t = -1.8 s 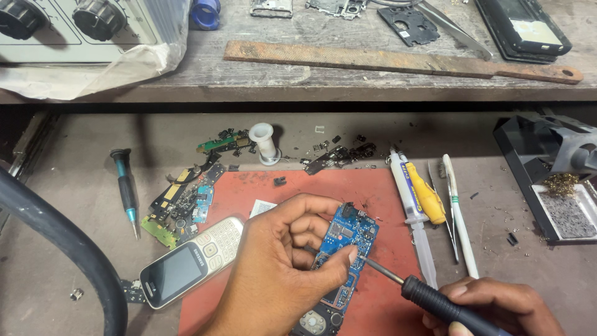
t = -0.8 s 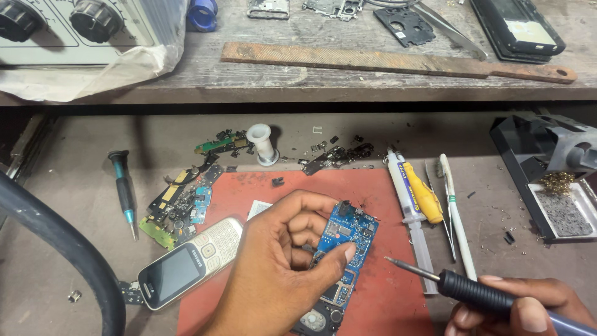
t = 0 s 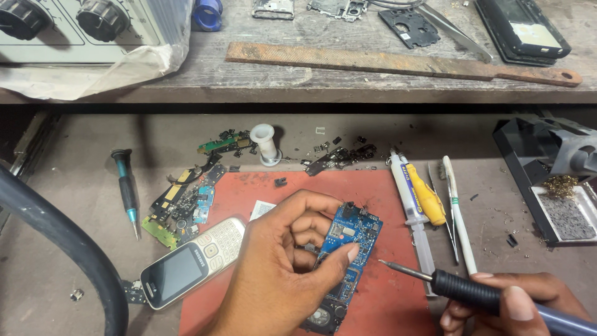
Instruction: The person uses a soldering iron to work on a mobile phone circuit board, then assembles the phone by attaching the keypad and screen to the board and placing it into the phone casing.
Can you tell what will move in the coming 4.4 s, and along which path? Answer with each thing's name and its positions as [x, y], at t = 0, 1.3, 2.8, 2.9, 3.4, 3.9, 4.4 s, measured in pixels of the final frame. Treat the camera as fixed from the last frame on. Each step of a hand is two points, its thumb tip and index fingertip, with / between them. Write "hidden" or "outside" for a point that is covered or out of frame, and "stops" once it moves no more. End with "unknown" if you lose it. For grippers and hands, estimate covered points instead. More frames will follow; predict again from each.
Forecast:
soldering iron with black grip and gray-blue handle: [485, 298] [474, 287] [476, 279] [476, 278] [482, 284] [487, 277] [478, 274]
right hand: [508, 284]/[488, 278] [481, 268]/[468, 273] [485, 261]/[461, 278] [488, 260]/[461, 279] [490, 265]/[464, 271] [467, 273]/[459, 265] [457, 265]/[451, 266]

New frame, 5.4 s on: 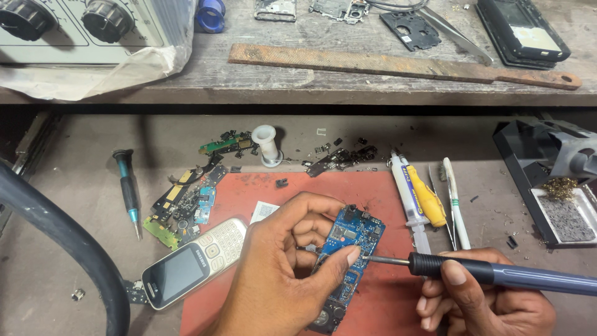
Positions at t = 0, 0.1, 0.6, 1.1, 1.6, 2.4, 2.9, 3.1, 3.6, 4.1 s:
right hand: [453, 262]/[443, 264] [453, 262]/[443, 264] [454, 264]/[445, 263] [451, 265]/[443, 264] [450, 264]/[444, 262] [451, 264]/[445, 261] [452, 266]/[445, 262] [450, 266]/[444, 263] [450, 271]/[446, 262] [456, 273]/[455, 260]

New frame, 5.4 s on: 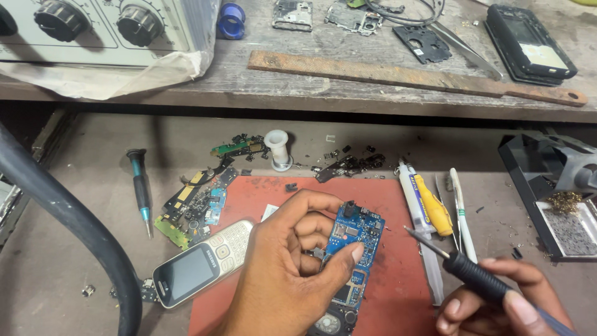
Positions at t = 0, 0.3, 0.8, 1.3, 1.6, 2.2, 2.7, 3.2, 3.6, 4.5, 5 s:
soldering iron with black grip and gray-blue handle: [493, 289] [481, 296] [463, 305] [456, 301] [454, 302] [450, 302] [444, 300] [450, 304] [456, 302] [450, 303] [445, 302]
right hand: [510, 291]/[486, 260] [497, 300]/[488, 280] [469, 305]/[471, 284] [459, 304]/[456, 285] [455, 305]/[450, 286] [448, 305]/[446, 288] [441, 303]/[440, 285] [450, 308]/[445, 280] [462, 299]/[455, 284] [442, 300]/[445, 282] [438, 301]/[441, 286]

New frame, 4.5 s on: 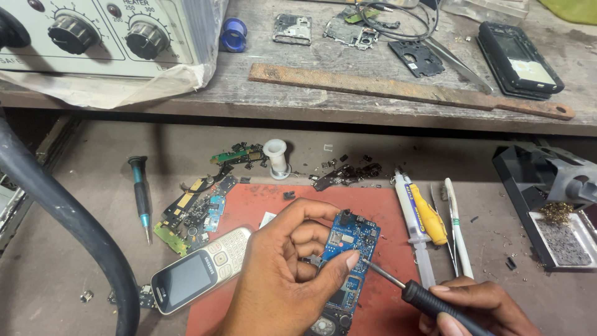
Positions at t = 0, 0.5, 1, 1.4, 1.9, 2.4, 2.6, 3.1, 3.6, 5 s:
blue phone circuit board: [344, 274] [342, 274] [353, 281] [366, 295] [379, 293] [386, 301] [382, 295] [368, 291] [380, 278] [373, 277]
soldering iron with black grip and gray-blue handle: [447, 313] [442, 312] [477, 293] [480, 287] [504, 289] [506, 290] [500, 281] [492, 278] [481, 269] [484, 221]
small dark solder wire spool: hidden hidden hidden [307, 239] [307, 239] [309, 246] [317, 253] [304, 242] [300, 211] hidden
left hand: [350, 260]/[341, 218] [349, 259]/[339, 221] [356, 268]/[362, 225] [361, 271]/[377, 248] [291, 229]/[314, 205] [301, 253]/[316, 231] [316, 266]/[325, 244] [299, 250]/[316, 230] [295, 228]/[318, 204] [263, 38]/outside
right hand: [438, 309]/[441, 292] [435, 311]/[438, 295] [503, 294]/[459, 257] [416, 282]/[442, 243] [436, 280]/[462, 241] [439, 287]/[466, 239] [433, 277]/[457, 231] [418, 262]/[432, 220] [420, 252]/[435, 216] [488, 195]/[430, 161]

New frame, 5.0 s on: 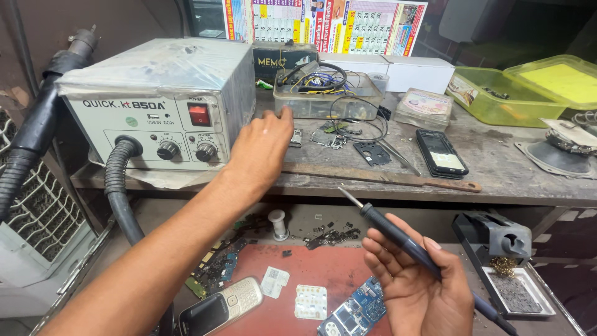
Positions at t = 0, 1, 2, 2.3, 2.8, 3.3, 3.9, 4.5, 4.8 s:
soldering iron with black grip and gray-blue handle: [420, 255] [545, 287] outside outside [586, 273] stops
left hand: [270, 139]/[280, 111] [358, 193]/[375, 170] [458, 253]/[484, 222] [458, 257]/[485, 221] [450, 263]/[483, 220] [436, 255]/[479, 223] [400, 248]/[394, 245] [408, 208]/[404, 194] [397, 217]/[392, 209]
right hand: [429, 240]/[390, 218] [547, 281]/[534, 275] [571, 254]/[560, 261] [541, 232]/[543, 241] [529, 254]/[530, 252] [531, 262]/[537, 257] [439, 267]/[440, 261] [418, 168]/[470, 141] [414, 166]/[452, 147]

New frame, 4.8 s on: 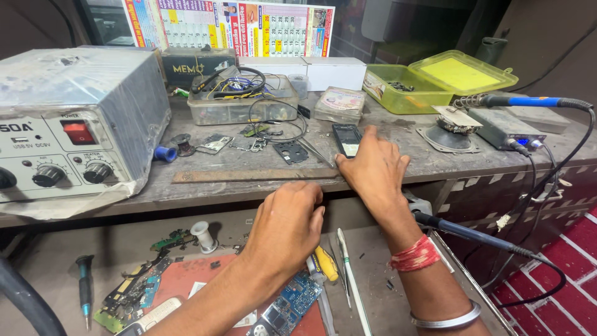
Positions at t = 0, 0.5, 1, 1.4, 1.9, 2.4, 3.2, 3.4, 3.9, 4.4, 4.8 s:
blue phone circuit board: [287, 306] [287, 306] [287, 306] [301, 297] [280, 307] [230, 284] [232, 281] [230, 280] [222, 276] [222, 268] [237, 277]
black phone casing with keypad: [348, 140] [347, 141] [357, 138] [332, 192] [322, 242] [300, 283] [289, 295] [289, 289] [285, 282] [281, 266] [281, 266]
left hand: [320, 209]/[315, 203] [325, 214]/[320, 208] [316, 255]/[309, 236] [309, 322]/[291, 272] [281, 327]/[275, 289] [237, 297]/[219, 260] [235, 286]/[231, 251] [228, 290]/[223, 249] [218, 293]/[209, 255] [229, 292]/[205, 254] [245, 312]/[213, 269]
right hand: [338, 159]/[368, 137] [341, 156]/[362, 147] [352, 160]/[372, 133] [332, 220]/[355, 177] [322, 271]/[341, 225] [302, 311]/[320, 262] [289, 327]/[313, 270] [289, 319]/[311, 266] [283, 310]/[304, 260] [278, 280]/[254, 295] [275, 270]/[259, 276]

